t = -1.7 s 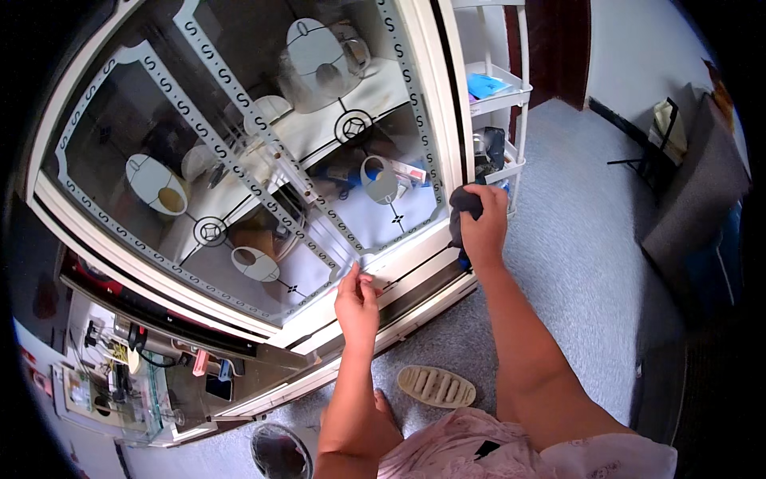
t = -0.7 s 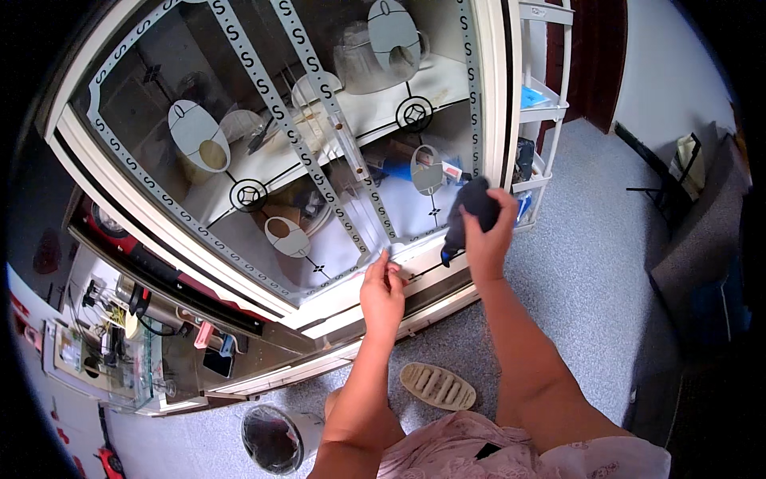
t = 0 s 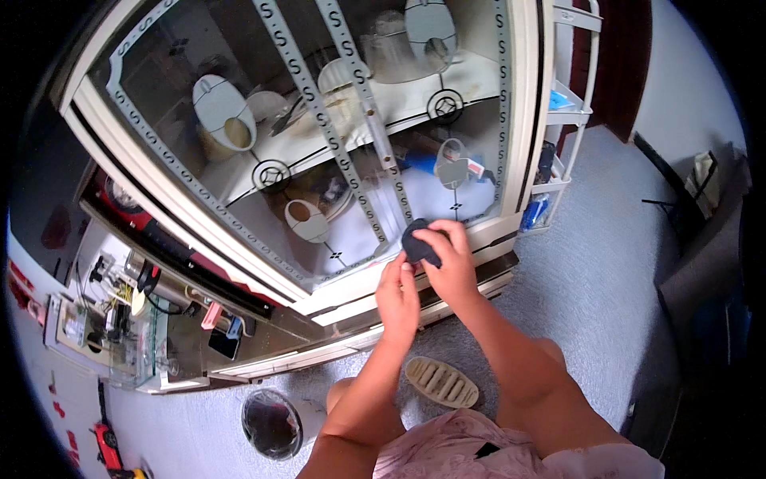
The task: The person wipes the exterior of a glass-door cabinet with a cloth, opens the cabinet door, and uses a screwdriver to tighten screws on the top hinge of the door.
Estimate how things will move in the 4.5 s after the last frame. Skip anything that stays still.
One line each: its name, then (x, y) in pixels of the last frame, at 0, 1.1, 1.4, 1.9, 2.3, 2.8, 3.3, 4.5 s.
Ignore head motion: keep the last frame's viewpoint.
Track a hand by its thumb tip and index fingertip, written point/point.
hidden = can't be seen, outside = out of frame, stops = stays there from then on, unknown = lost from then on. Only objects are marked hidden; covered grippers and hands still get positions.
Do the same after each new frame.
dark gray cleaning cloth: (420, 243) (397, 250) (401, 257) (345, 251) (378, 257) (324, 270) (337, 268) (387, 257)
left hand: (404, 263)/(406, 250) (398, 267)/(409, 235) (398, 280)/(402, 243) (350, 272)/(345, 236) (378, 275)/(384, 241) (328, 284)/(314, 253) (340, 285)/(337, 251) (381, 275)/(391, 240)
right hand: (423, 257)/(419, 230) (425, 268)/(416, 263) (426, 273)/(417, 268) (425, 266)/(412, 263) (421, 266)/(411, 260) (423, 267)/(409, 264) (410, 265)/(399, 261) (413, 261)/(409, 257)

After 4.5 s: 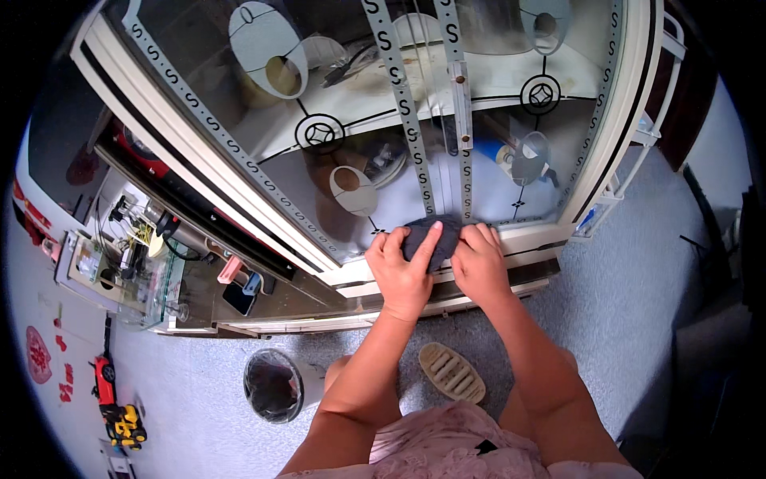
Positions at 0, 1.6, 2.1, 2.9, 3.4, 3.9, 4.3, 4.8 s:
dark gray cleaning cloth: (430, 241) (402, 237) (411, 230) (302, 234) (361, 237) (395, 236) (377, 225) (441, 246)
left hand: (419, 258)/(438, 224) (403, 249)/(403, 220) (408, 250)/(412, 213) (318, 242)/(287, 216) (368, 256)/(367, 219) (388, 256)/(391, 218) (377, 241)/(377, 203) (426, 267)/(447, 231)
right hand: (456, 249)/(453, 244) (466, 247)/(454, 215) (453, 245)/(444, 227) (469, 243)/(460, 234) (462, 242)/(455, 239) (462, 244)/(456, 239) (460, 244)/(455, 241) (468, 246)/(472, 247)

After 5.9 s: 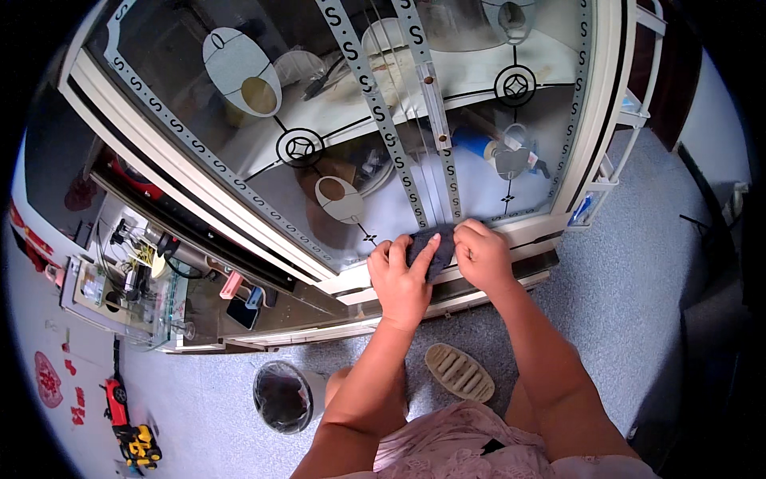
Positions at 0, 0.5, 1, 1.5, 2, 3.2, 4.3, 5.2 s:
dark gray cleaning cloth: (430, 249) (337, 240) (423, 249) (334, 243) (380, 243) (519, 168) (538, 184) (540, 195)
left hand: (419, 268)/(436, 234) (343, 257)/(332, 223) (411, 264)/(427, 234) (350, 256)/(330, 225) (380, 258)/(381, 224) (450, 250)/(440, 215) stops
right hand: (460, 239)/(459, 238) (467, 238)/(461, 241) (467, 238)/(462, 240) (462, 244)/(456, 244) (460, 243)/(456, 244) (517, 194)/(513, 157) (526, 198)/(536, 169) (530, 214)/(541, 180)

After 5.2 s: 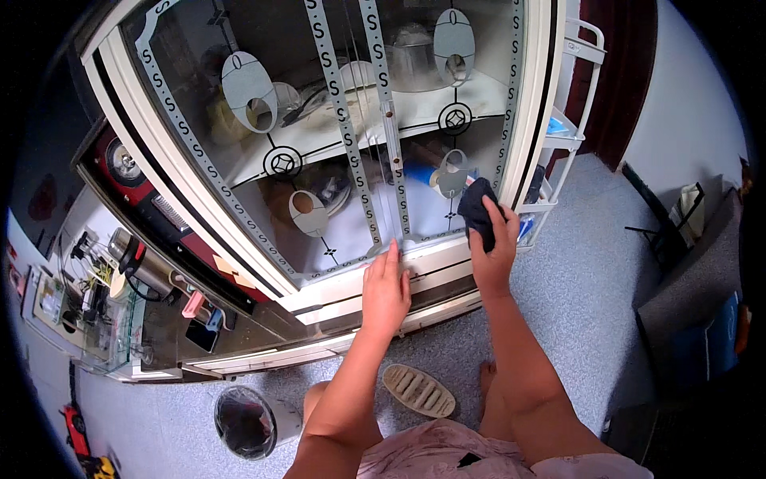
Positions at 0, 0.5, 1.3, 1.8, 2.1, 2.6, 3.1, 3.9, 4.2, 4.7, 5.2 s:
dark gray cleaning cloth: (480, 212) (414, 247) (452, 199) (419, 247) (481, 212) (448, 227) (436, 245) (416, 249) (416, 252) (466, 223) (421, 247)
right hand: (471, 230)/(480, 198) (419, 262)/(406, 233) (449, 222)/(448, 186) (432, 264)/(414, 238) (472, 229)/(479, 199) (452, 244)/(439, 221) (453, 257)/(437, 239) (430, 258)/(416, 246) (429, 266)/(415, 251) (458, 240)/(460, 212) (430, 260)/(418, 236)

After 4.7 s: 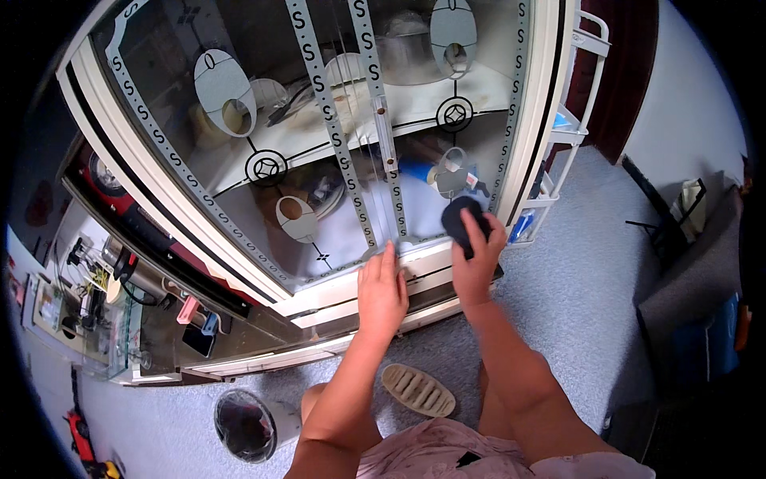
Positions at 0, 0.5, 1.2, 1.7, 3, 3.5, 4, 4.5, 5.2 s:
dark gray cleaning cloth: (466, 223) (418, 248) (400, 249) (356, 238) (367, 241) (380, 265) (393, 232) (392, 250) (425, 230)
left hand: (399, 271)/(389, 240) (393, 270)/(389, 247) (391, 274)/(375, 238) (336, 266)/(325, 230) (368, 265)/(350, 236) (383, 280)/(366, 264) (381, 261)/(372, 231) (385, 274)/(379, 252) (403, 272)/(398, 240)
right hand: (457, 239)/(460, 211) (428, 261)/(416, 237) (407, 267)/(393, 242) (378, 252)/(357, 234) (389, 249)/(369, 230) (400, 271)/(382, 252) (413, 246)/(395, 225) (412, 260)/(395, 238) (440, 245)/(423, 222)

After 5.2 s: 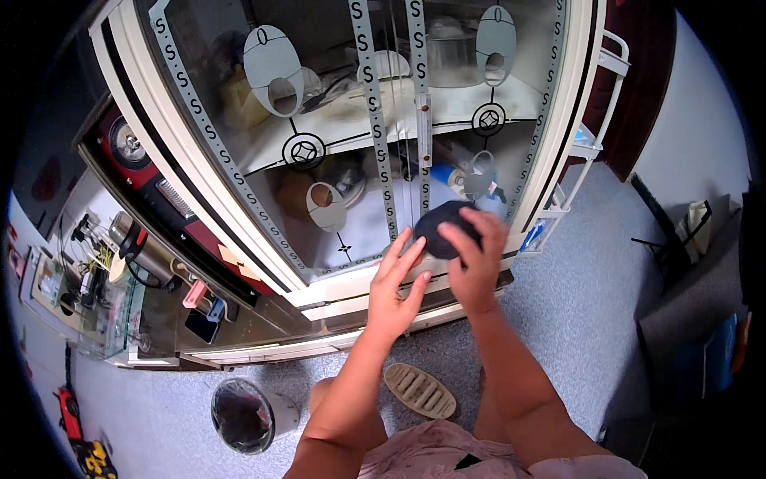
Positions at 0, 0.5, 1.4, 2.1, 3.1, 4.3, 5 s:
dark gray cleaning cloth: (446, 229) (431, 236) (473, 207) (446, 248) (425, 251) (436, 253) (464, 238)
left hand: (422, 270)/(420, 237) (410, 265)/(408, 252) (411, 262)/(411, 250) (410, 263)/(408, 250) (409, 265)/(406, 263) (409, 262)/(408, 250) (411, 262)/(409, 250)
right hand: (459, 246)/(447, 221) (440, 251)/(427, 224) (468, 222)/(468, 193) (448, 267)/(434, 245) (439, 266)/(424, 240) (451, 267)/(434, 242) (466, 250)/(460, 223)

